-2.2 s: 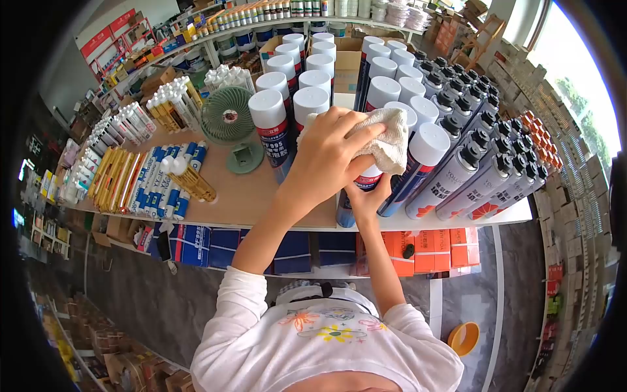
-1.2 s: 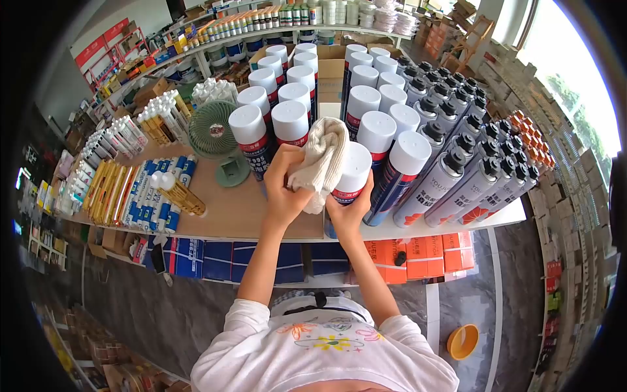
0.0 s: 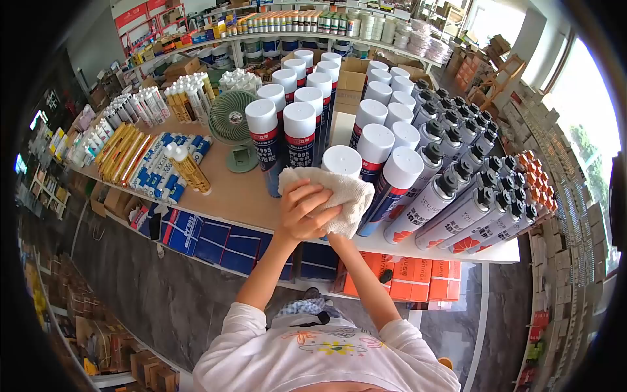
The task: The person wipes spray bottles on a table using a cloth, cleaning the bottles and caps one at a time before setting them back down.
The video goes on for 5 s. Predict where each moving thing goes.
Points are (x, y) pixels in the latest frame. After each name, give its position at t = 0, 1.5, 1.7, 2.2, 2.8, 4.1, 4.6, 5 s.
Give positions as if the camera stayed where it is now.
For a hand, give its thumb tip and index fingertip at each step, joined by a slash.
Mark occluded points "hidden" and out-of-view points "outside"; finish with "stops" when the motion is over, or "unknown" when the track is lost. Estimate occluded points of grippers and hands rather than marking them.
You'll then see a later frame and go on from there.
off-white cleaning cloth: (338, 196) (316, 195) (320, 205) (332, 202) (332, 206) (331, 200) stops
blue spray can with white cap and red band: (341, 167) (347, 171) (342, 174) (342, 175) (340, 181) (343, 174) stops
left hand: (335, 223)/(338, 209) (324, 202)/(307, 188) (323, 214)/(311, 200) (328, 220)/(336, 219) (337, 226)/(342, 222) (328, 229)/(334, 216) (333, 227)/(340, 216) (333, 224)/(343, 217)
right hand: (318, 198)/(352, 171) (313, 199)/(362, 179) (316, 212)/(346, 182) (320, 210)/(332, 194) (310, 206)/(329, 193) (318, 214)/(341, 190) (315, 206)/(341, 191) (312, 203)/(338, 191)

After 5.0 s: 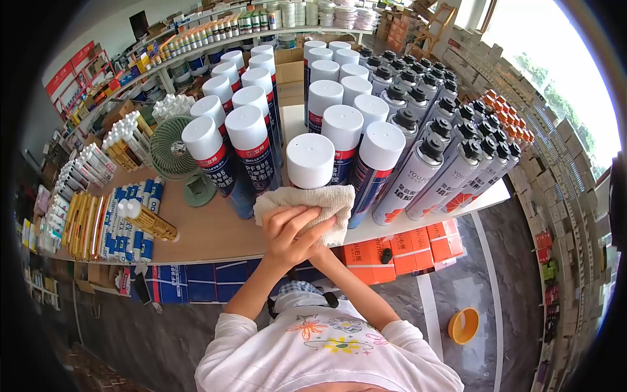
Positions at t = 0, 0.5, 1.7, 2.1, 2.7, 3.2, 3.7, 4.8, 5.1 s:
off-white cleaning cloth: (317, 206) (318, 200) (327, 204) (325, 198) (252, 224) (345, 202) (318, 207) (294, 149) (348, 162)
blue spray can with white cap and red band: (311, 171) (312, 163) (324, 163) (323, 153) (320, 190) (327, 151) (323, 162) (322, 194) (321, 201)
left hand: (324, 234)/(333, 223) (329, 229)/(337, 215) (326, 228)/(342, 215) (310, 222)/(318, 198) (256, 230)/(237, 216) (329, 233)/(353, 211) (312, 232)/(315, 211) (283, 158)/(281, 134) (313, 153)/(342, 139)
right hand: (290, 215)/(312, 191) (291, 216)/(311, 194) (316, 222)/(331, 203) (308, 204)/(333, 197) (309, 215)/(341, 189) (314, 220)/(327, 196) (305, 216)/(332, 202) stops

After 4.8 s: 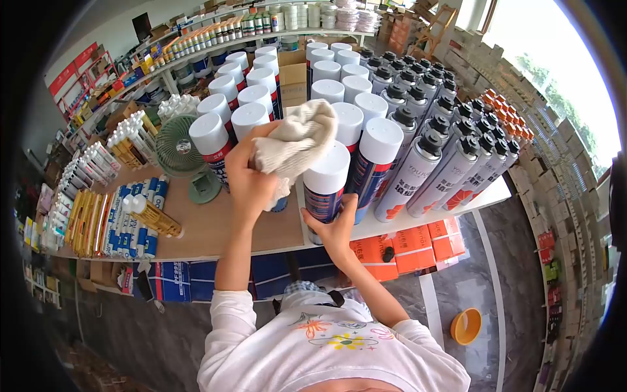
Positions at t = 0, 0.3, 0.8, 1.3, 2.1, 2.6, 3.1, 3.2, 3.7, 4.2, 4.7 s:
off-white cleaning cloth: (297, 142) (348, 153) (313, 184) (288, 169) (310, 132) (266, 172) (262, 202) (263, 207) (267, 205) (290, 206) (308, 211)
blue spray can with white cap and red band: (324, 189) (323, 195) (329, 160) (325, 190) (309, 228) (285, 204) (264, 181) (259, 176) (283, 177) (321, 189) (313, 182)
left hand: (286, 151)/(285, 128) (315, 146)/(343, 132) (306, 207)/(318, 206) (288, 171)/(280, 153) (324, 205)/(339, 203) (299, 224)/(304, 210) (293, 248)/(301, 245) (291, 241)/(297, 246) (292, 228)/(290, 235) (294, 211)/(281, 199) (318, 234)/(328, 227)
right hand: (303, 211)/(337, 201) (303, 211)/(337, 200) (303, 214)/(336, 197) (306, 214)/(338, 197) (292, 231)/(307, 198) (276, 241)/(288, 196) (284, 230)/(302, 208) (283, 231)/(302, 207) (284, 218)/(312, 198) (299, 217)/(333, 196) (318, 204)/(321, 205)

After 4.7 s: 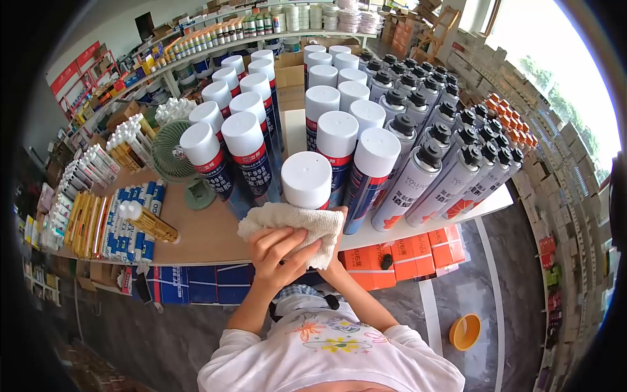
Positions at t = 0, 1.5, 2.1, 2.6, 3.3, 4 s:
off-white cleaning cloth: (299, 226) (266, 215) (263, 225) (270, 233) (306, 212) (301, 213)
blue spray can with white cap and red band: (308, 191) (307, 191) (304, 195) (309, 193) (308, 173) (307, 173)
left hand: (309, 249)/(319, 243) (267, 220)/(254, 207) (264, 226)/(250, 214) (275, 236)/(255, 224) (298, 232)/(311, 212) (301, 231)/(313, 210)
right hand: (313, 214)/(316, 215) (283, 214)/(325, 201) (294, 229)/(319, 200) (290, 220)/(328, 200) (303, 213)/(314, 197) (317, 207)/(309, 195)

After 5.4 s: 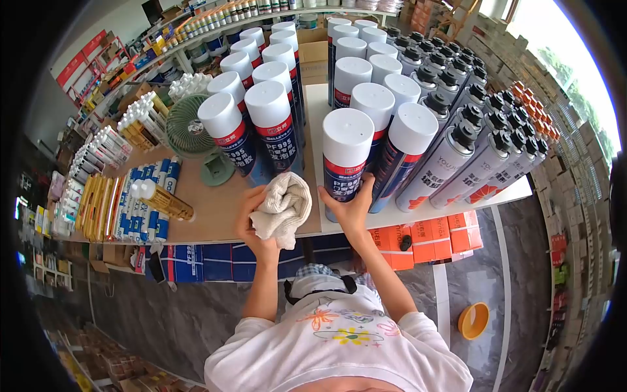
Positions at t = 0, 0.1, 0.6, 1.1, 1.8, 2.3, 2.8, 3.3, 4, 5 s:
off-white cleaning cloth: (283, 208) (281, 208) (294, 231) (303, 244) (309, 278) (305, 272) (279, 250) (289, 174) (332, 185) (343, 218)
blue spray can with white cap and red band: (345, 165) (345, 164) (345, 168) (344, 173) (344, 173) (344, 173) (344, 173) (344, 173) (346, 151) (349, 170)
left hand: (280, 209)/(267, 192) (264, 207)/(267, 189) (279, 232)/(284, 214) (301, 248)/(281, 223) (294, 271)/(302, 257) (295, 271)/(300, 256) (271, 252)/(268, 234) (301, 191)/(265, 163) (335, 208)/(320, 189) (334, 233)/(338, 226)
right hand: (320, 188)/(356, 173) (321, 189)/(356, 174) (337, 208)/(369, 180) (315, 269)/(330, 237) (327, 283)/(324, 276) (313, 274)/(322, 273) (327, 190)/(368, 168) (352, 136)/(362, 109) (356, 134)/(345, 125) (358, 156)/(355, 130)

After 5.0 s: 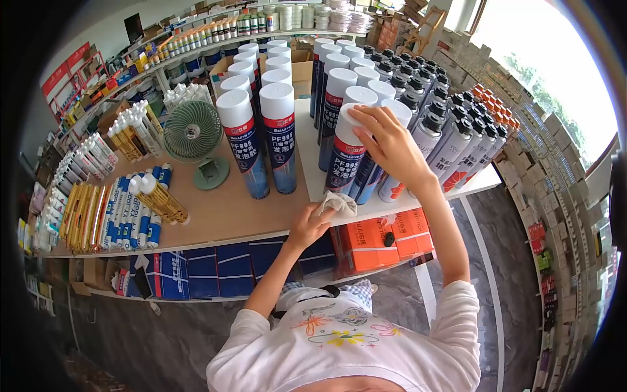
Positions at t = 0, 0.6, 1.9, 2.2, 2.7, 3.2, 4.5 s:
off-white cleaning cloth: (336, 205) (343, 192) (326, 205) (321, 200) (340, 173) (337, 164) (326, 171)
blue spray can with white cap and red band: (346, 152) (344, 151) (342, 154) (342, 153) (343, 147) (346, 135) (348, 149)
left hand: (328, 222)/(334, 211) (337, 209)/(338, 195) (325, 223)/(324, 210) (319, 216)/(315, 203) (335, 192)/(335, 175) (336, 182)/(334, 165) (328, 189)/(320, 167)
right hand: (358, 131)/(355, 113) (354, 134)/(348, 111) (342, 132)/(351, 114) (359, 139)/(348, 114) (353, 142)/(350, 117) (347, 138)/(357, 116) (356, 141)/(356, 118)

